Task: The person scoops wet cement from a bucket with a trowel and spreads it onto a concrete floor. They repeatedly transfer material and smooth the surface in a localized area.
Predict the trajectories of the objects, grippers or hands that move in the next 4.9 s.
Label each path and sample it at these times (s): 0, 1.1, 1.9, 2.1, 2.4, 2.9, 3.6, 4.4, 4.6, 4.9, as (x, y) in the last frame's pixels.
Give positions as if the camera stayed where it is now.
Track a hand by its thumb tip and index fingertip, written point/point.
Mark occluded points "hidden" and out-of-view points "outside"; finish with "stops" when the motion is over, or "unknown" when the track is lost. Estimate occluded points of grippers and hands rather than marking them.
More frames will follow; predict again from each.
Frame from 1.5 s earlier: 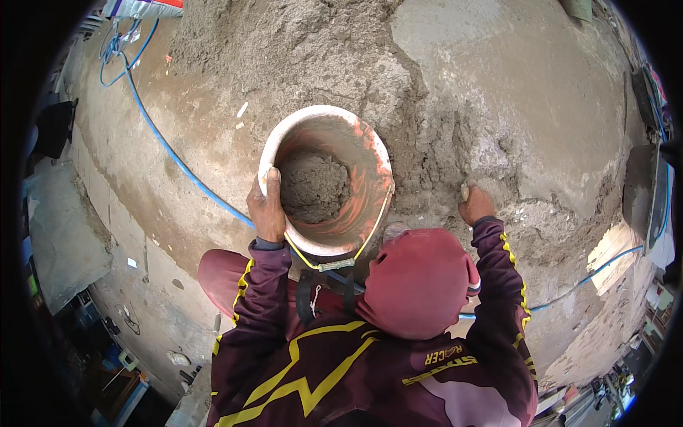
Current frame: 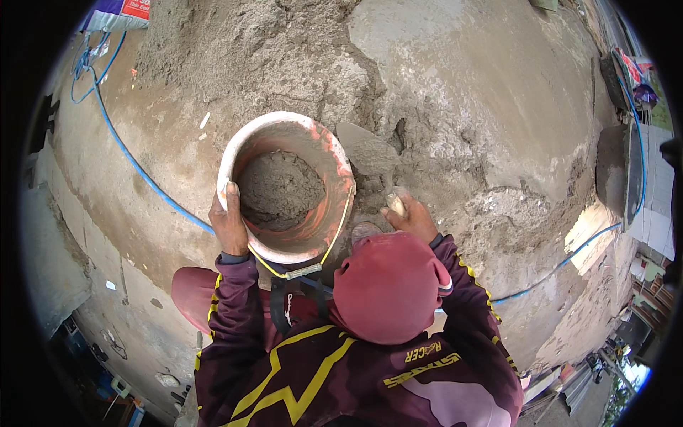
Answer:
wooden-handled trowel: (382, 179) (459, 194) (415, 184) (450, 166) (422, 150) (428, 146) (432, 229) (411, 170) (419, 186) (342, 186)
left hand: (230, 185)/(234, 181) (223, 187)/(227, 179) (236, 176)/(239, 172) (237, 177)/(238, 173) (241, 176)/(239, 171) (243, 173)/(239, 167) (240, 181)/(234, 173) (248, 181)/(242, 179) (241, 178)/(242, 176) (241, 177)/(240, 175)
right hand: (388, 216)/(394, 198) (447, 200)/(448, 198) (417, 203)/(422, 194) (443, 188)/(445, 176) (415, 178)/(418, 168) (428, 171)/(432, 164) (423, 242)/(425, 242) (402, 177)/(405, 177) (408, 199)/(412, 192) (360, 208)/(363, 185)

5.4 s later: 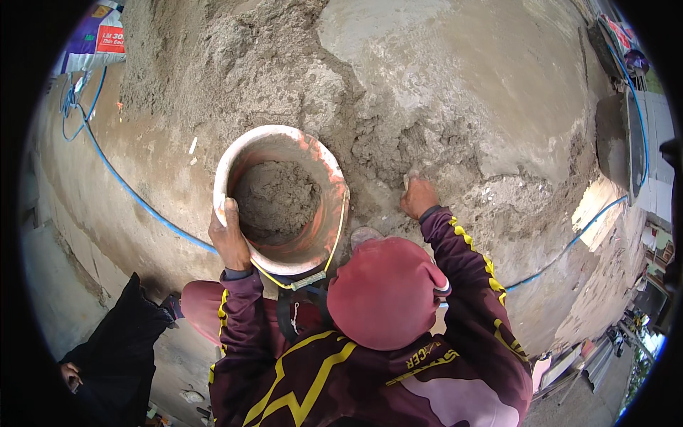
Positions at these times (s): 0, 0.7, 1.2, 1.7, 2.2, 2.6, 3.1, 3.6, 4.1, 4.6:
wooden-handled trowel: (408, 176) (417, 183) (377, 189) (421, 188) (389, 183) (403, 182) (372, 188) (393, 196) (415, 205) (408, 199)
left hand: (229, 201)/(233, 198) (228, 205)/(222, 197) (222, 209)/(218, 203) (225, 208)/(222, 201) (223, 207)/(222, 204) (220, 210)/(222, 203) (218, 209)/(222, 201) (233, 204)/(234, 200) (213, 213)/(216, 204) (209, 218)/(215, 206)
right hand: (413, 195)/(420, 183) (416, 202)/(425, 186) (370, 207)/(371, 203) (408, 204)/(413, 195) (393, 214)/(399, 195) (401, 201)/(412, 187) (362, 199)/(367, 192) (382, 215)/(388, 193) (410, 224)/(412, 224) (406, 207)/(409, 212)

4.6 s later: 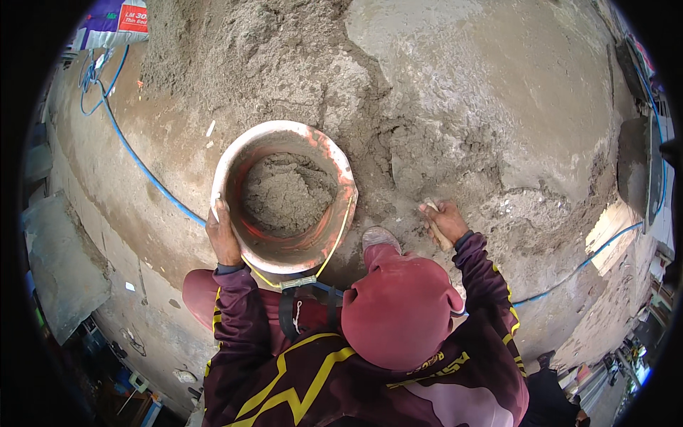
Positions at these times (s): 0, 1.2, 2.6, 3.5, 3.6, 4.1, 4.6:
wooden-handled trowel: (425, 203) (446, 193) (395, 195) (359, 176) (341, 178) (456, 217) (408, 220)
left hand: (218, 204)/(226, 192) (230, 194)/(233, 188) (218, 203)/(226, 196) (234, 190)/(237, 187) (226, 193)/(238, 184) (215, 204)/(228, 199) (207, 207)/(219, 198)
right hand: (422, 212)/(424, 217) (437, 211)/(448, 190) (390, 206)/(399, 192) (373, 205)/(368, 179) (364, 203)/(353, 179) (450, 242)/(464, 231) (390, 239)/(404, 229)

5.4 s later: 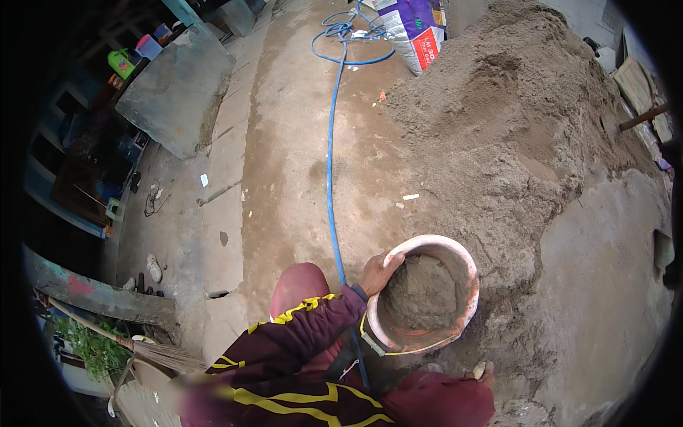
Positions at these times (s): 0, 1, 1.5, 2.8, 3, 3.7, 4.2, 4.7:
wooden-handled trowel: (481, 363) (444, 424) (469, 389) (473, 414) (481, 406) (470, 339) (448, 318) (454, 313)
left hand: (402, 255)/(402, 254) (380, 243)/(384, 244) (391, 249)/(391, 245) (392, 246)/(396, 246) (394, 247)/(398, 247) (409, 256)/(409, 252) (403, 250)/(403, 248) (388, 250)/(389, 248)
right hand: (470, 371)/(486, 363) (436, 424)/(442, 421) (465, 390)/(460, 396) (465, 413)/(463, 416) (475, 405)/(472, 409) (467, 361)/(480, 348) (450, 346)/(455, 328) (462, 339)/(469, 321)

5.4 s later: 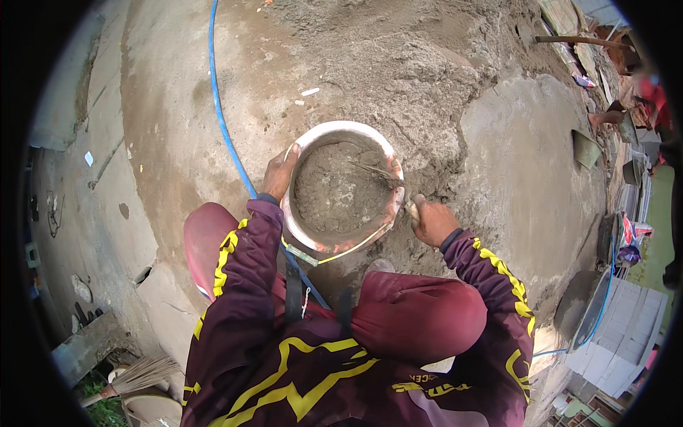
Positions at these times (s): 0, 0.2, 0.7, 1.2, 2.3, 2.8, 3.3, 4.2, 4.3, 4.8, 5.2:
cement-stained bucket with yellow handle: (343, 188) (343, 188) (320, 181) (328, 187) (353, 189) (354, 190) (361, 191) (317, 183) (312, 182) (317, 185) (336, 188)
wooden-handled trowel: (399, 192) (405, 195) (429, 327) (456, 250) (454, 243) (443, 224) (457, 247) (416, 328) (414, 320) (433, 278) (429, 223)
left hand: (293, 144)/(292, 145) (296, 147)/(296, 147) (274, 141)/(285, 146) (279, 147)/(290, 147) (310, 149)/(312, 145) (311, 152)/(313, 146) (318, 152)/(319, 147) (270, 144)/(279, 146) (266, 143)/(276, 146) (267, 146)/(275, 145) (287, 148)/(287, 147)
right hand: (414, 221)/(418, 206) (414, 225)/(420, 208) (416, 337)/(420, 335) (450, 249)/(448, 253) (442, 265)/(447, 261) (437, 227)/(438, 230) (447, 255)/(449, 253) (412, 337)/(414, 337) (409, 324)/(409, 326) (425, 280)/(426, 282) (430, 246)/(437, 228)

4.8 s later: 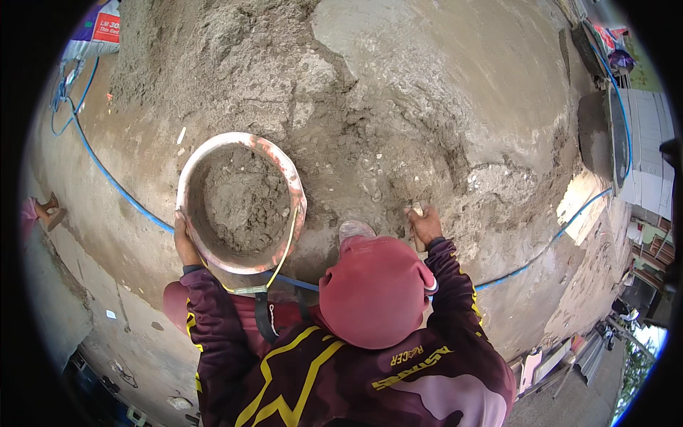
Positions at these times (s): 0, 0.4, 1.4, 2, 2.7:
cement-stained bucket with yellow handle: (241, 204) (248, 200) (233, 189) (238, 202) (247, 204)
wooden-handled trowel: (415, 203) (341, 172) (392, 134) (387, 140) (296, 177)
left hand: (176, 217)/(186, 205) (183, 211)/(191, 202) (185, 202)/(198, 193) (176, 217)/(189, 204) (188, 218)/(198, 215)
right hand: (406, 211)/(412, 209) (358, 196)/(354, 170) (384, 147)/(388, 145) (377, 144)/(379, 143) (325, 200)/(317, 175)

